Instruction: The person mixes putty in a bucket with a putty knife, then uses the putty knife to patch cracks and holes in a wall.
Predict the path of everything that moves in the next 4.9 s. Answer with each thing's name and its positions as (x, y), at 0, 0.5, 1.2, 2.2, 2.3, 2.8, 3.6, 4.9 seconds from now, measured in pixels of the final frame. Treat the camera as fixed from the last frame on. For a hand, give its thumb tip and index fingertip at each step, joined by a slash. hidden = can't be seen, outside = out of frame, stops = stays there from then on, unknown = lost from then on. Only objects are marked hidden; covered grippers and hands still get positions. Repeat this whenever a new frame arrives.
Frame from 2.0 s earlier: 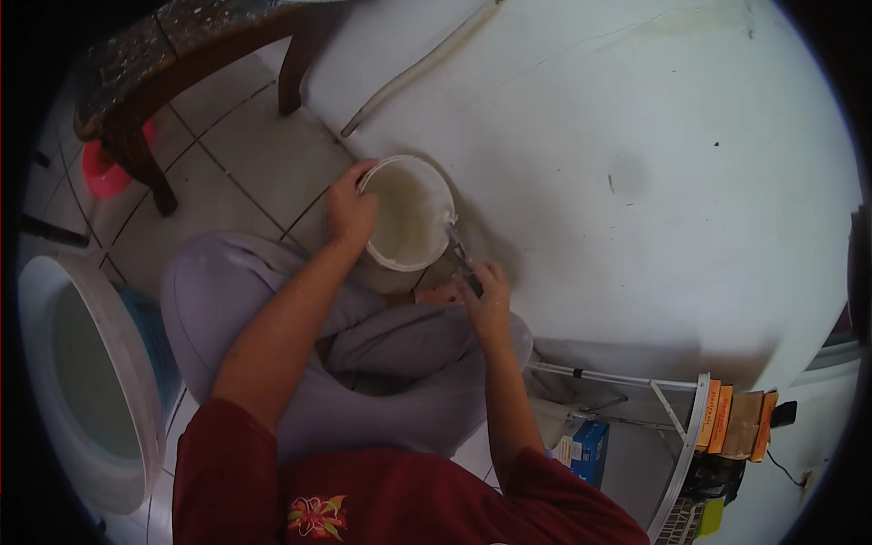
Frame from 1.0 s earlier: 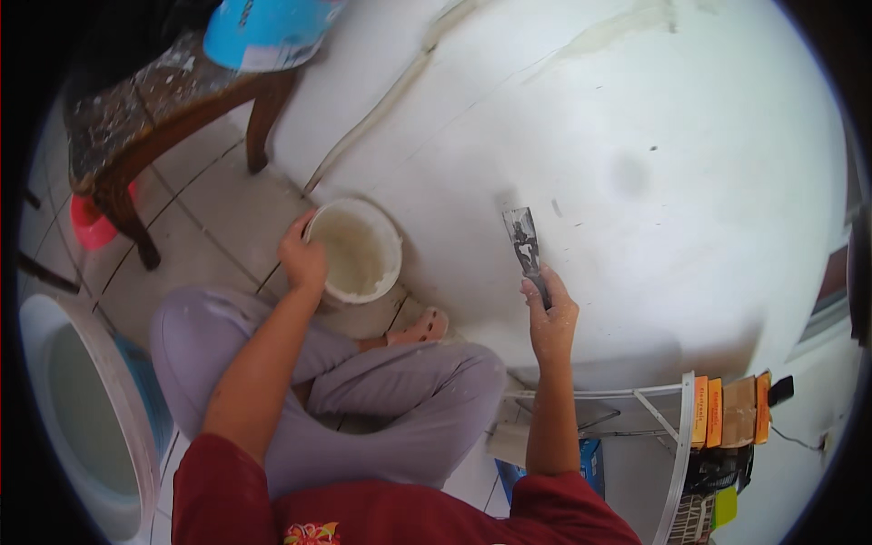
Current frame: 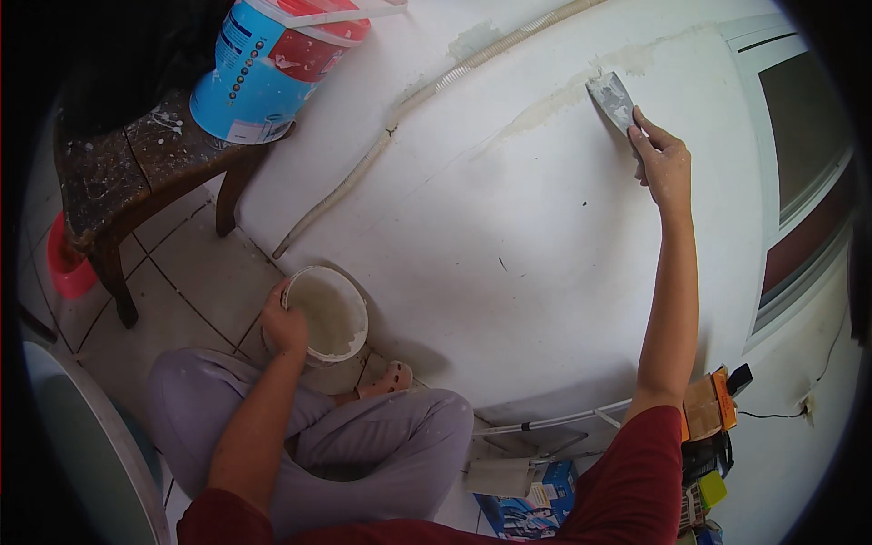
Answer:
putty knife with black handle: (625, 120) (658, 119) (608, 119) (600, 121) (601, 120) (614, 123) (586, 121) (551, 166)
right hand: (630, 128)/(633, 113) (665, 118)/(669, 103) (613, 128)/(618, 115) (597, 143)/(596, 113) (598, 140)/(597, 113) (616, 143)/(615, 119) (596, 142)/(592, 118) (552, 189)/(553, 159)

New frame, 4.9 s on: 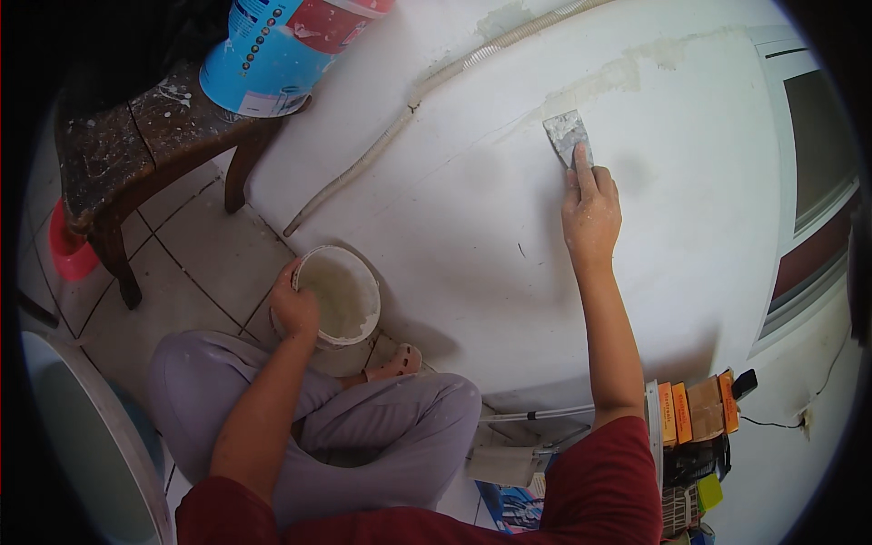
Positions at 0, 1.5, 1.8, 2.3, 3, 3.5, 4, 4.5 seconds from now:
putty knife with black handle: (576, 153) (385, 276) (379, 261) (353, 157) (390, 125) (401, 124) (341, 281) (407, 304)
small white putty bucket: (334, 297) (357, 310) stops
left hand: (297, 292)/(298, 260) (331, 289)/(323, 273) (370, 278)/(370, 283) (359, 196)/(348, 176) (377, 170)/(369, 130) (388, 154)/(391, 127) (338, 282)/(336, 299) (299, 262)/(285, 263)
right hand: (576, 176)/(579, 146) (375, 308)/(392, 263) (354, 307)/(391, 265) (365, 302)/(414, 259) (344, 303)/(368, 261) (330, 314)/(353, 266) (367, 303)/(343, 290) (403, 317)/(401, 288)

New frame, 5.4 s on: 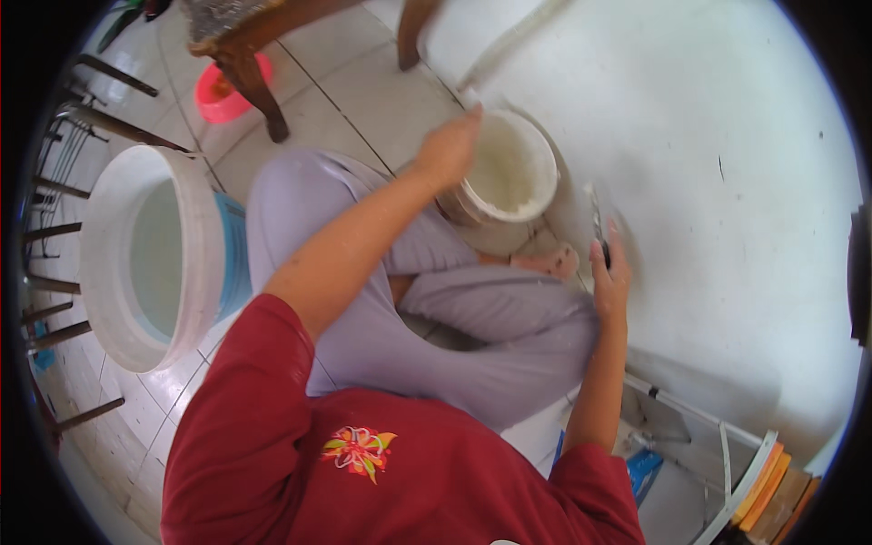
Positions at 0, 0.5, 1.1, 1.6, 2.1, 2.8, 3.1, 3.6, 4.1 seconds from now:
putty knife with black handle: (599, 232) (555, 206) (560, 207) (574, 220) (547, 223) (604, 272) (577, 270) (582, 259) (565, 280)
small white putty bucket: (503, 169) (496, 181) (498, 179) (491, 169) (502, 183) (508, 187) (516, 221) stops
left hand: (465, 137)/(470, 110) (466, 160)/(478, 119) (470, 144)/(473, 117) (455, 140)/(461, 118) (459, 144)/(467, 117) (477, 152)/(481, 126) (505, 182)/(525, 153) (507, 190)/(527, 163) (508, 201)/(536, 176)
right hand: (589, 246)/(599, 226) (570, 213)/(565, 220) (566, 211)/(565, 204) (585, 216)/(575, 231) (550, 218)/(550, 243) (596, 277)/(616, 244) (588, 298)/(594, 268) (589, 282)/(596, 261) (570, 302)/(577, 278)

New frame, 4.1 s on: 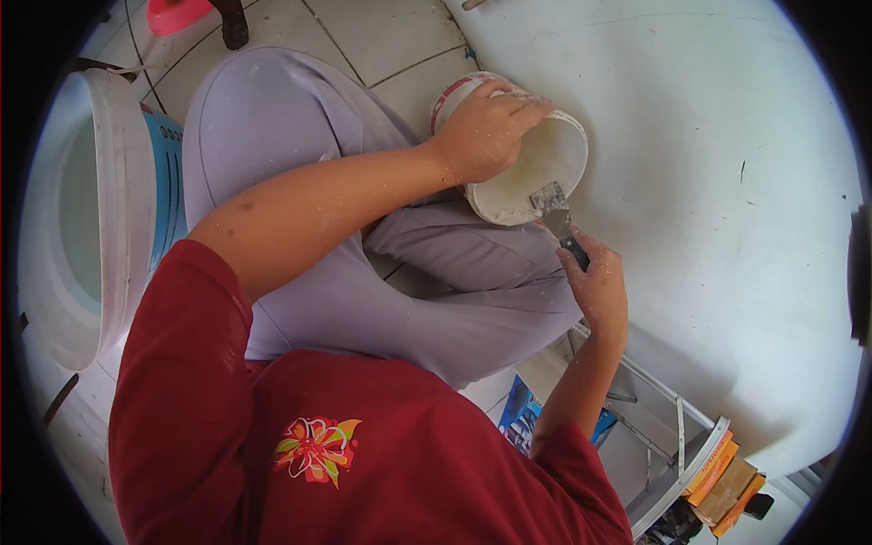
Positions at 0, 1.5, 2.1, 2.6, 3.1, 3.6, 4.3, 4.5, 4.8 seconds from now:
putty knife with black handle: (560, 226) (602, 213) (750, 126) hidden hidden hidden (816, 158) (676, 100) (584, 93)
small white putty bucket: (518, 158) (519, 115) (496, 92) (497, 94) (497, 94) (496, 95) (502, 96) (496, 102) (509, 100)
left hand: (515, 128)/(555, 107) (487, 75)/(497, 52) (449, 62)/(457, 31) (457, 72)/(463, 37) (458, 69)/(461, 36) (459, 69)/(460, 35) (461, 57)/(466, 35) (475, 66)/(469, 36) (541, 123)/(541, 109)
right hand: (563, 252)/(573, 226) (599, 233)/(597, 205) (758, 157)/(767, 123) unknown

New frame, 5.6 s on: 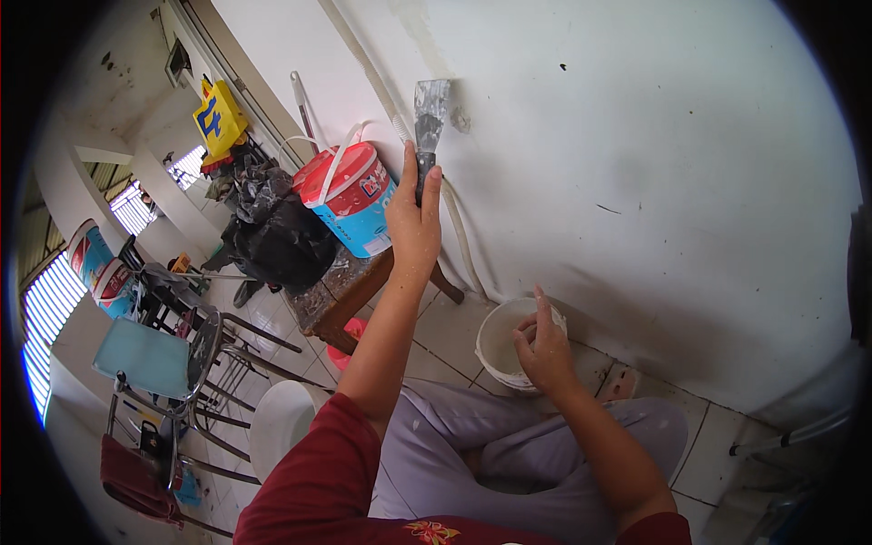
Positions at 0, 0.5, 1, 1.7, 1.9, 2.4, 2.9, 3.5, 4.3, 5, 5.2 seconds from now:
putty knife with black handle: (426, 144) (454, 162) (459, 169) (477, 179) (480, 183) (486, 196) (485, 203) (488, 217) (497, 239) (522, 323) (531, 332)
left hand: (434, 172)/(404, 150) (463, 186)/(435, 165) (466, 196)/(443, 174) (488, 209)/(464, 189) (492, 210)/(467, 190) (497, 222)/(473, 201) (496, 228)/(472, 204) (498, 239)/(478, 221) (505, 260)/(482, 236) (519, 342)/(524, 337) (529, 349)/(538, 349)
right hand: (519, 335)/(539, 286) (516, 339)/(534, 287) (513, 344)/(526, 293) (513, 347)/(524, 295) (512, 349)/(522, 296) (510, 350)/(518, 299) (506, 356)/(511, 303) (506, 364)/(506, 309) (508, 366)/(507, 311) (528, 352)/(518, 312) (534, 357)/(519, 332)

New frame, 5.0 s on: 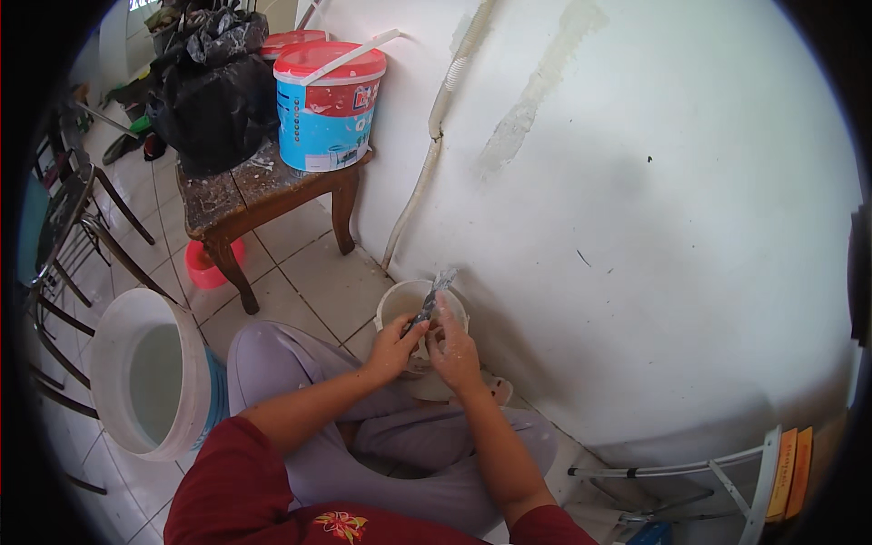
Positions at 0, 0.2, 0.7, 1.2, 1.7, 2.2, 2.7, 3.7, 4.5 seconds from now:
putty knife with black handle: (428, 305) (437, 319) (555, 248) (577, 99) (558, 83) (590, 56) (500, 358) (512, 390) (640, 7)
small white putty bucket: (420, 326) (420, 326) (426, 326) (435, 321) (436, 323) (433, 324) (437, 316) (432, 315) (422, 315)
left hand: (423, 324)/(422, 319) (436, 335)/(436, 336) (401, 301)/(378, 282) (402, 298)/(391, 307) (402, 298)/(395, 309) (403, 301)/(390, 308) (415, 297)/(393, 278) (397, 288)/(399, 275) (388, 291)/(390, 279)
right hand: (428, 337)/(437, 296) (430, 343)/(427, 314) (543, 247)/(569, 242) (568, 91)/(586, 71) (549, 82)/(562, 66) (575, 62)/(594, 40) (509, 348)/(514, 349) (514, 379)/(524, 384) outside

